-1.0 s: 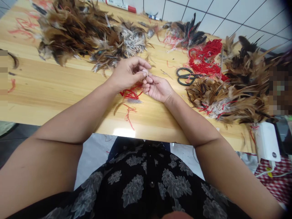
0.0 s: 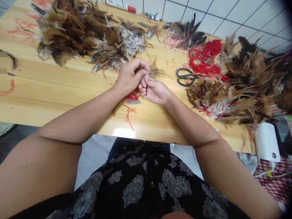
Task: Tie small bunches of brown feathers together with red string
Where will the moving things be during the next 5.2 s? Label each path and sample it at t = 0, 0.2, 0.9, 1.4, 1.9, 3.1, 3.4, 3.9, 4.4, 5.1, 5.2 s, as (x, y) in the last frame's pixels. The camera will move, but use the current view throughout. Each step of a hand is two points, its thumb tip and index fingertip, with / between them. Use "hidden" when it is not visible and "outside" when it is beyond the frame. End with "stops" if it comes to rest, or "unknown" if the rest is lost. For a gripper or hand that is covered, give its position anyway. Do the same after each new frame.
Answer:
small bunch of brown feathers: (153, 71) (152, 75) (144, 79) (145, 80) (145, 78) (147, 72) (148, 73) (146, 74) (149, 78) (145, 74) (145, 73)
left hand: (150, 69)/(146, 72) (150, 68)/(145, 72) (151, 74)/(143, 73) (151, 77)/(145, 75) (149, 72)/(146, 74) (137, 73)/(141, 77) (136, 77)/(141, 79) (140, 76)/(136, 77) (154, 75)/(142, 79) (150, 76)/(141, 71) (150, 73)/(140, 69)
right hand: (139, 70)/(144, 83) (136, 72)/(144, 84) (143, 74)/(148, 75) (144, 76)/(147, 77) (143, 76)/(144, 74) (161, 76)/(156, 78) (161, 76)/(157, 78) (160, 82)/(154, 80) (156, 80)/(153, 80) (153, 76)/(150, 80) (153, 75)/(150, 81)

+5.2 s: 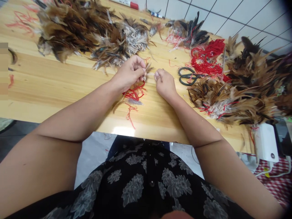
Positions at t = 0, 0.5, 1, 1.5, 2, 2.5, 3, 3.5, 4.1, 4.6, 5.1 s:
small bunch of brown feathers: (146, 72) (149, 76) (149, 77) (149, 77) (149, 77) (148, 79) (148, 79) (150, 75) (153, 73) (146, 78) (144, 59)
left hand: (152, 71)/(142, 67) (152, 81)/(146, 79) (150, 77)/(148, 75) (148, 80)/(147, 76) (149, 76)/(147, 73) (150, 77)/(146, 74) (149, 79)/(147, 76) (145, 79)/(144, 76) (144, 78)/(145, 76) (146, 81)/(142, 80) (160, 72)/(147, 70)
right hand: (155, 73)/(151, 79) (148, 75)/(146, 78) (147, 72)/(149, 74) (148, 77)/(146, 78) (145, 76)/(145, 77) (142, 74)/(146, 76) (141, 76)/(147, 79) (147, 72)/(151, 75) (151, 68)/(154, 74) (147, 72)/(146, 72) (140, 72)/(144, 76)

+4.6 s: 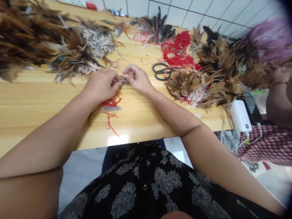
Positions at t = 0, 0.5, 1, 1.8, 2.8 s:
small bunch of brown feathers: (122, 80) (112, 61) (114, 65) (114, 63) (215, 65)
left hand: (123, 83)/(118, 83) (130, 72)/(119, 72) (131, 74)/(118, 76) (131, 76)/(118, 75) (123, 85)/(124, 83)
right hand: (122, 74)/(122, 74) (113, 75)/(120, 78) (119, 79)/(121, 79) (112, 75)/(123, 81) (209, 78)/(205, 88)

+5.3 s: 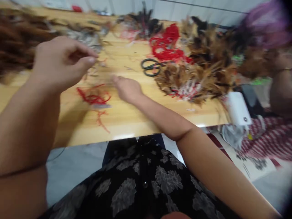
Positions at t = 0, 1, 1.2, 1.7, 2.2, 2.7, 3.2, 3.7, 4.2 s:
gray-based brown feather bunch: (101, 106) (109, 84) (112, 79) (112, 84) (107, 81) (113, 61) (91, 64) (100, 53) (94, 53)
small bundle of red strings: (94, 97) (112, 85) (108, 78) (102, 78) (94, 81) (67, 78) stops
left hand: (84, 60)/(90, 56) (104, 86)/(110, 83) (104, 76)/(108, 70) (108, 80)/(106, 79) (100, 76)/(105, 79) (98, 67)/(101, 66) (104, 68)/(99, 72) (46, 67)/(48, 64) (43, 45)/(30, 47)
right hand: (118, 84)/(111, 81) (120, 82)/(119, 82) (124, 76)/(121, 73) (125, 76)/(123, 73) (114, 86)/(115, 83) (118, 72)/(119, 78) (104, 75)/(109, 79) (108, 64)/(113, 69) (98, 60)/(112, 71)

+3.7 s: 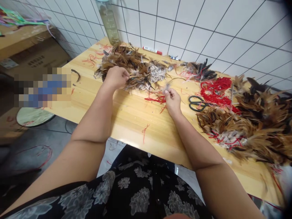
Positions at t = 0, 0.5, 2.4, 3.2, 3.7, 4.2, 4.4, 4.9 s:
gray-based brown feather bunch: (168, 86) (167, 86) (160, 85) (158, 87) (160, 88) (161, 88) (157, 86) (155, 80)
left hand: (126, 79)/(128, 78) (136, 70)/(131, 70) (163, 90)/(153, 91) (158, 91)/(153, 91) (156, 90)/(152, 91) (162, 96)/(156, 92) (161, 93)/(158, 90) (162, 86)/(153, 89)
right hand: (164, 90)/(166, 95) (162, 88)/(164, 96) (149, 91)/(156, 98) (153, 91)/(158, 97) (152, 92)/(157, 96) (153, 96)/(156, 99) (150, 96)/(155, 99) (149, 92)/(155, 96)

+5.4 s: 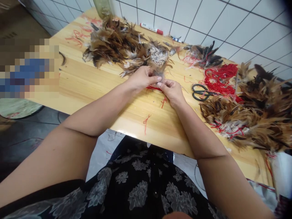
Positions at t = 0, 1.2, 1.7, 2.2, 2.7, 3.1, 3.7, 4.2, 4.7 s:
gray-based brown feather bunch: (159, 72) (165, 72) (165, 71) (172, 69) (164, 75) (169, 71) (170, 69) (169, 70) (165, 73)
left hand: (164, 82)/(159, 76) (151, 61)/(141, 62) (160, 79)/(153, 79) (144, 79)/(143, 79) (144, 81)/(145, 79) (142, 70)/(140, 68) (162, 80)/(159, 79) (159, 72)/(155, 74) (159, 78)/(155, 78)
right hand: (151, 81)/(157, 86) (157, 75)/(160, 85) (157, 75)/(158, 83) (161, 73)/(163, 82) (156, 84)/(158, 84) (158, 76)/(163, 83) (158, 75)/(163, 82) (159, 75)/(164, 84) (153, 77)/(161, 86)

